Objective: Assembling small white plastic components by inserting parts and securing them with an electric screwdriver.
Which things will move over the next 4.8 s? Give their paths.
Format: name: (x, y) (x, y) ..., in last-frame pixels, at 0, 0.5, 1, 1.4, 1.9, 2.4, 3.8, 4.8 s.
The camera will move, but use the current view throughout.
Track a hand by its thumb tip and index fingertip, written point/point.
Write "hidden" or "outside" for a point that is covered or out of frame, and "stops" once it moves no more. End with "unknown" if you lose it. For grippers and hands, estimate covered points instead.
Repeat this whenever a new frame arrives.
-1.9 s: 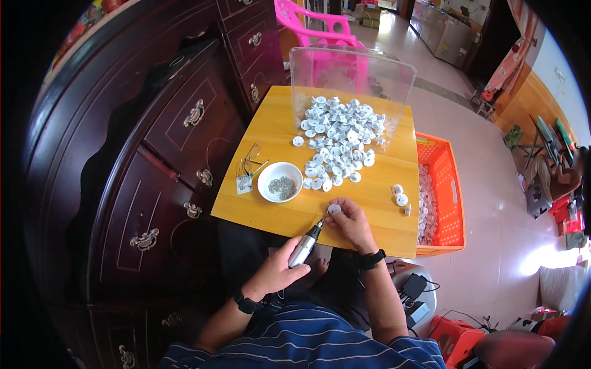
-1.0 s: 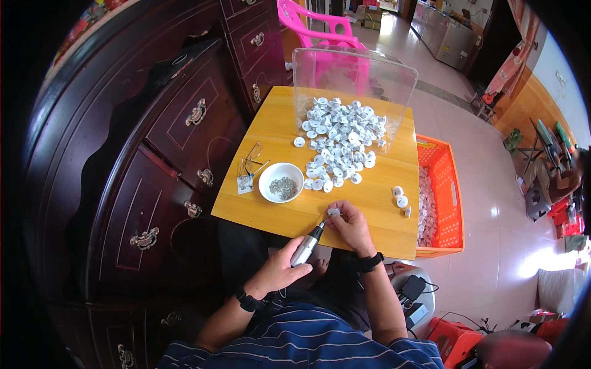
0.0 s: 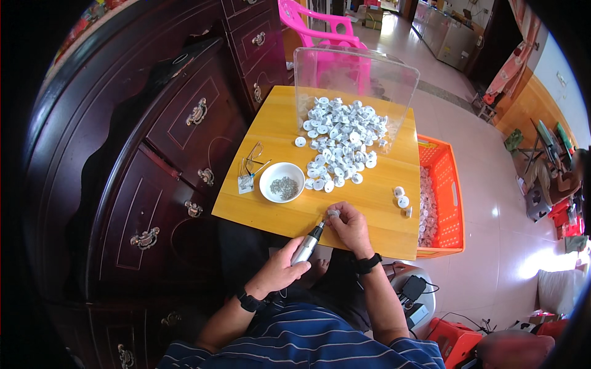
silver electric screwdriver: (306, 247) (307, 245) (306, 250) (301, 255) (291, 261) (290, 259) (293, 255) (295, 255)
round white plastic component: (333, 214) (334, 213) (356, 209) (402, 200) (400, 211) stops
left hand: (309, 265)/(308, 241) (310, 263)/(310, 241) (309, 269)/(311, 246) (305, 274)/(307, 249) (296, 281)/(295, 254) (295, 280)/(292, 252) (297, 274)/(295, 244) (296, 274)/(301, 248)
right hand: (330, 213)/(329, 212) (330, 214)/(328, 213) (354, 213)/(352, 206) (393, 205)/(401, 192) (283, 188)/(285, 185) (284, 185)/(287, 181) (323, 212)/(324, 209) (323, 215)/(324, 212)

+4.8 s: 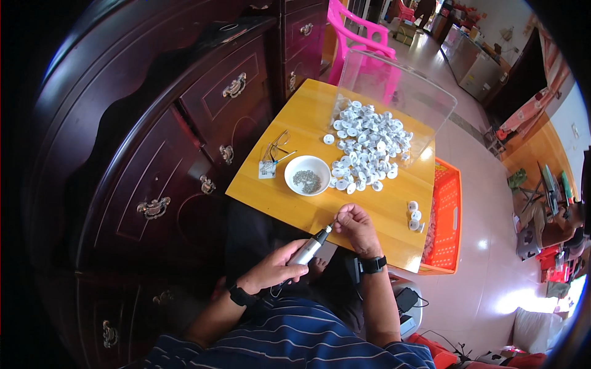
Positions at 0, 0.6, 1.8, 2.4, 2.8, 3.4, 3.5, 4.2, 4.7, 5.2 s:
round white plastic component: (351, 188) (351, 188) (351, 188) (351, 188) (351, 188) (351, 188) (351, 188) (353, 187) (351, 204) (346, 210)
left hand: (307, 269)/(314, 243) (307, 269)/(311, 245) (307, 264)/(311, 239) (307, 265)/(312, 240) (306, 267)/(312, 241) (307, 265)/(316, 244) (308, 264)/(315, 241) (306, 263)/(311, 238) (309, 262)/(315, 239) (319, 263)/(321, 238)
right hand: (340, 215)/(341, 212) (337, 215)/(337, 211) (350, 195)/(349, 191) (338, 208)/(335, 205) (336, 210)/(334, 208) (336, 213)/(335, 210) (337, 212)/(334, 208) (351, 190)/(352, 182) (349, 206)/(348, 196) (343, 211)/(344, 201)

